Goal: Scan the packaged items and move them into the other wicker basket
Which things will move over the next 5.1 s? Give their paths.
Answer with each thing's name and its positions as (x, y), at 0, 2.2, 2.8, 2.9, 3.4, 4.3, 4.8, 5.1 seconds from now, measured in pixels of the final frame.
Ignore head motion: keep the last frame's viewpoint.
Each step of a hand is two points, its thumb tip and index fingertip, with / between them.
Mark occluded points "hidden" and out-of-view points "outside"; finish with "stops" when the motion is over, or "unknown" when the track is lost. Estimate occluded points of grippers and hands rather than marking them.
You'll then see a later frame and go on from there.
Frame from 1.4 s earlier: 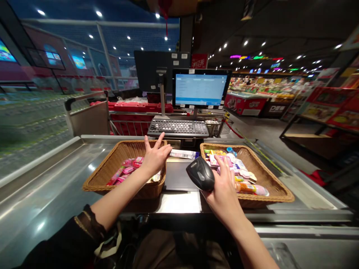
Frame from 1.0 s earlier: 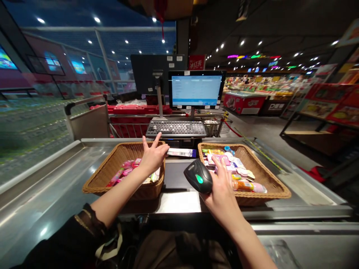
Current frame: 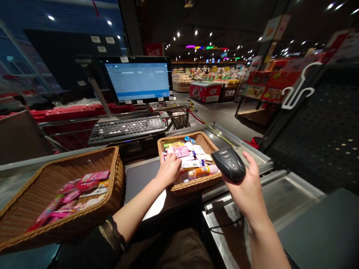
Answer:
black handheld barcode scanner: (229, 164) (163, 177) (145, 175) (139, 177) (133, 188) (239, 175) (235, 176) (196, 178)
long white and blue box: (192, 164) hidden (172, 170) stops
small pale yellow and white packet: hidden (118, 193) (112, 162) (118, 161) (125, 162) (199, 152) stops
left hand: (180, 168)/(180, 164) (111, 184)/(113, 186) (93, 169)/(94, 158) (99, 169)/(101, 157) (108, 167)/(111, 156) (200, 157)/(195, 155) (197, 161)/(193, 156) (124, 181)/(123, 173)
right hand: (224, 172)/(226, 164) (159, 186)/(160, 174) (146, 183)/(146, 169) (143, 185)/(140, 171) (144, 194)/(136, 184) (230, 180)/(241, 165) (226, 182)/(242, 162) (190, 185)/(194, 172)

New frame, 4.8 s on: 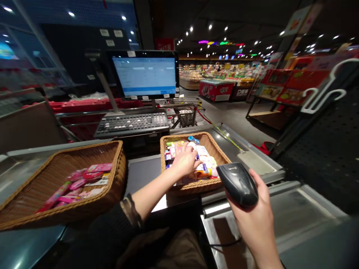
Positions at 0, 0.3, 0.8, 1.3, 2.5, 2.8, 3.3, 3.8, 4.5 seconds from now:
black handheld barcode scanner: (238, 184) (195, 182) (152, 182) (144, 181) (132, 173) (134, 173) (153, 170) (210, 161) (200, 167)
flat pink and purple packet: (100, 168) (100, 168) (100, 168) (102, 172) (110, 154) (112, 153) (137, 146) (181, 143) (179, 148)
left hand: (199, 162)/(195, 157) (124, 176)/(124, 168) (98, 179)/(101, 170) (101, 182)/(103, 171) (105, 158)/(114, 145) (106, 158)/(115, 144) (130, 151)/(138, 139) (180, 150)/(177, 141) (143, 143)/(141, 141)
right hand: (228, 189)/(248, 169) (189, 188)/(193, 175) (151, 191)/(149, 179) (144, 189)/(141, 182) (140, 182)/(134, 173) (143, 182)/(136, 174) (162, 179)/(156, 162) (204, 168)/(209, 158) (193, 173)/(197, 163)

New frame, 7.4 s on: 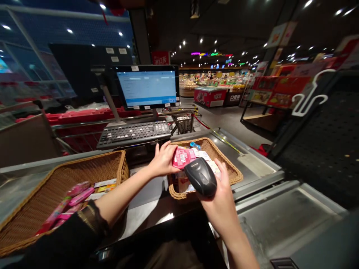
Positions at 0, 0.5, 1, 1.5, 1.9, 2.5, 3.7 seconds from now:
black handheld barcode scanner: (201, 176) (232, 189) (230, 188) (178, 191) (158, 197) (156, 191) (147, 189)
round red-pink container: (181, 158) (213, 159) (209, 160) stops
small yellow pack: (105, 188) (105, 188) (105, 188) (105, 188) (105, 188) hidden (141, 159)
left hand: (180, 170)/(180, 147) (215, 169)/(208, 155) (207, 159)/(205, 149) (115, 174)/(118, 167) unknown
right hand: (198, 185)/(201, 169) (229, 195)/(229, 179) (226, 195)/(226, 181) (176, 200)/(176, 187) (157, 205)/(156, 191) (155, 200)/(153, 186) (163, 199)/(153, 188)

